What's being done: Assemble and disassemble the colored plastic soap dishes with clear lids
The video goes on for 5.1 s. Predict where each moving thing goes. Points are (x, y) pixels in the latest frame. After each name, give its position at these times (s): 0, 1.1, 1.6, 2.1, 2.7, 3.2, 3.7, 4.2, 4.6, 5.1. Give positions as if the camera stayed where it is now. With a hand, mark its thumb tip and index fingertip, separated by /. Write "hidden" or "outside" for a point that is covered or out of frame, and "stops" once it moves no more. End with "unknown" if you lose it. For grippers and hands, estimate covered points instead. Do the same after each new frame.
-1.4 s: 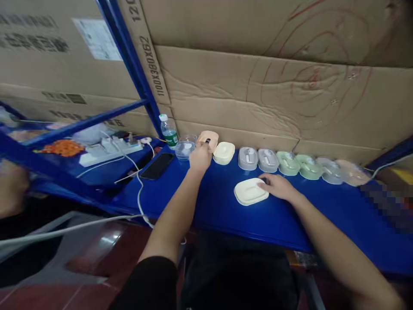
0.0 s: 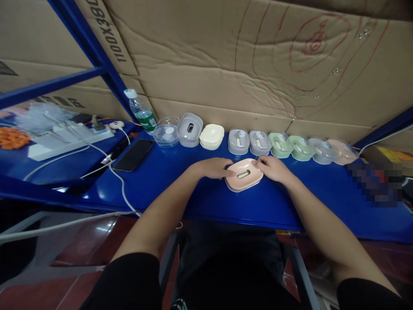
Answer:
pink soap dish tray: (243, 175) (241, 172) (240, 172) (240, 172) (241, 174) (242, 172) (242, 172) (242, 170) (263, 179) (293, 177)
clear soap dish lid: (166, 130) (167, 129) (166, 130) (159, 115) (245, 152) (242, 167) (242, 167) (242, 166) (262, 173) (292, 173)
left hand: (236, 175)/(232, 173) (171, 134)/(168, 128) (173, 139)/(171, 136) (164, 113)/(158, 111) (232, 141)/(233, 142) (234, 162)/(228, 166) (235, 161)/(228, 165) (234, 161)/(227, 166) (251, 173)/(239, 184) (237, 160)/(233, 159)
right hand: (252, 161)/(259, 168) (248, 164)/(250, 165) (248, 165)/(250, 166) (247, 165)/(250, 165) (260, 149)/(265, 162) (252, 160)/(261, 171) (252, 161)/(251, 162) (252, 159)/(252, 160) (256, 158)/(256, 150) (274, 171)/(268, 171)

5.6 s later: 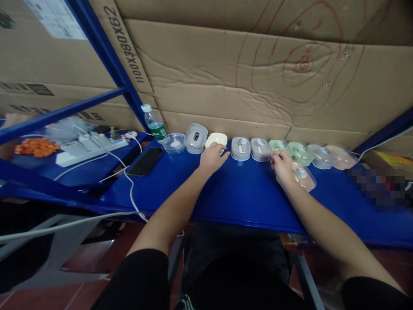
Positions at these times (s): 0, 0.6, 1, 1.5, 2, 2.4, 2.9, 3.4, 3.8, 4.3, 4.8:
cream soap dish base: (217, 139) (217, 141) (220, 140) (242, 161) (246, 176) stops
left hand: (228, 153)/(226, 150) (217, 154)/(217, 150) (217, 149)/(215, 146) (234, 154)/(229, 153) (237, 171)/(227, 172) (215, 152)/(211, 147) (197, 149)/(200, 148) (200, 148)/(199, 145) (203, 148)/(201, 141) (199, 146)/(200, 145) (197, 144)/(201, 137)
right hand: (270, 152)/(273, 158) (291, 145)/(294, 151) (307, 142)/(302, 149) (267, 154)/(266, 154) (251, 170)/(255, 170) stops

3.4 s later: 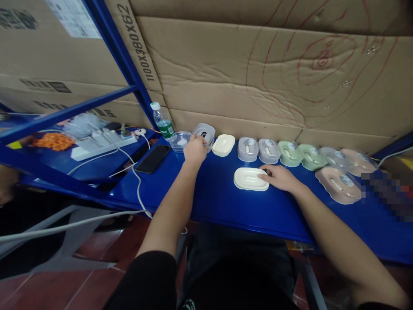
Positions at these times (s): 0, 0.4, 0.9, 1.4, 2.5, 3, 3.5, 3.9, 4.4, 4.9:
gray soap dish tray: (204, 135) (204, 135) (203, 135) (202, 135) (256, 162) (252, 179) stops
clear soap dish lid: (179, 139) (179, 139) (179, 139) (179, 139) (179, 139) (179, 139) (179, 139) (182, 138) (183, 138) (218, 123)
left hand: (206, 147)/(205, 144) (210, 147)/(208, 140) (206, 145)/(207, 144) (204, 143)/(208, 136) (245, 156)/(248, 148) (244, 169)/(245, 167) (237, 156)/(236, 153) (186, 147)/(186, 142) (187, 143)/(186, 141) (214, 132)/(207, 134)
right hand: (259, 175)/(259, 173) (259, 175)/(259, 172) (259, 175)/(259, 172) (259, 175)/(259, 172) (272, 164)/(278, 166) (262, 176)/(273, 185) (258, 177)/(272, 185) stops

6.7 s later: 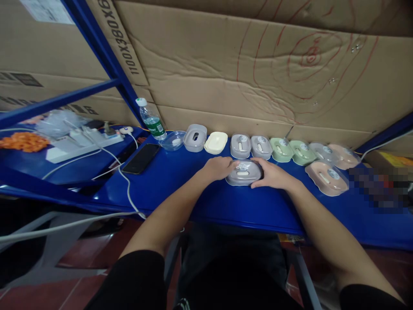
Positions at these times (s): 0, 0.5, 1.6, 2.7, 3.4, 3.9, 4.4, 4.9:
gray soap dish tray: (243, 174) (243, 173) (243, 174) (252, 176) (301, 176) stops
clear soap dish lid: (243, 170) (243, 169) (243, 169) (252, 172) (302, 172) stops
cream soap dish base: (216, 143) (216, 143) (216, 143) (216, 143) (217, 140) (217, 141) (223, 137) (244, 153)
left hand: (239, 162)/(231, 168) (238, 163)/(230, 167) (238, 162)/(231, 168) (238, 161)/(232, 161) (227, 157)/(222, 148) (217, 154)/(215, 151) (216, 146)/(214, 142) (232, 150)/(226, 148)
right hand: (250, 189)/(248, 159) (250, 187)/(249, 155) (250, 187)/(248, 154) (248, 178)/(242, 172) (251, 163)/(258, 172) (283, 147)/(285, 158) (272, 151)/(273, 161) (256, 159)/(262, 151)

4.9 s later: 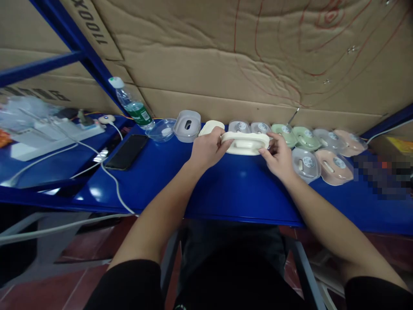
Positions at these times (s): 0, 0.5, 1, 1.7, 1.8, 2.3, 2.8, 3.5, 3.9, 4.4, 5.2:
cream soap dish base: (245, 144) (244, 170) (240, 166) (240, 164) (241, 168) (241, 168) hidden hidden hidden hidden hidden
gray soap dish tray: (187, 126) (187, 126) (189, 123) (192, 110) (200, 107) (243, 152) (238, 161) stops
clear soap dish lid: (161, 130) (161, 130) (161, 130) (161, 130) (161, 130) (161, 130) (161, 130) (161, 130) (161, 130) (165, 128) (201, 102)
left hand: (230, 140)/(223, 137) (231, 161)/(220, 167) (195, 139)/(190, 134) (191, 124)/(183, 119) (196, 118)/(187, 116) (230, 145)/(224, 157) (228, 151)/(224, 155) (230, 151)/(224, 155) (228, 148)/(221, 156) (168, 135)/(165, 129) (195, 117)/(186, 112)
right hand: (258, 149)/(264, 139) (252, 161)/(262, 171) (255, 162)/(260, 171) (252, 159)/(258, 166) (253, 155)/(254, 154) (246, 171)/(255, 131) (239, 178)/(244, 147) (242, 177)/(244, 147) (242, 176)/(243, 147) (242, 176)/(243, 148) (242, 179)/(244, 147)

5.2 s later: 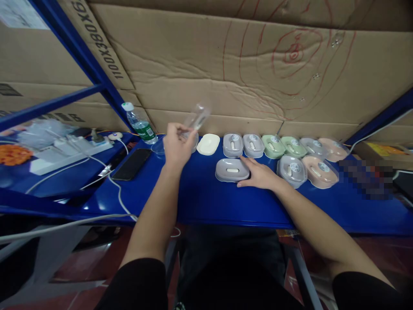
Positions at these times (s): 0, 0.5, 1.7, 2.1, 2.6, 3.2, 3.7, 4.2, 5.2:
gray soap dish tray: (232, 171) (232, 172) (235, 171) (240, 175) (237, 176) (237, 174) (239, 174) (250, 180) (286, 170)
clear soap dish lid: (196, 121) (232, 163) (232, 166) (237, 169) (235, 171) (236, 170) (238, 170) (246, 174) (284, 165)
left hand: (192, 132)/(184, 128) (227, 147)/(231, 151) (230, 159)/(222, 168) (238, 168)/(221, 175) (237, 171)/(221, 175) (230, 187)/(220, 176) (231, 187)/(222, 178) (244, 187)/(242, 178) (233, 173)/(232, 163)
right hand: (236, 186)/(237, 156) (237, 177)/(241, 145) (252, 170)/(240, 155) (259, 166)/(243, 155) (254, 170)/(243, 155) (255, 166)/(242, 155) (250, 162)/(244, 157) (244, 168)/(236, 163) (249, 166)/(257, 168)

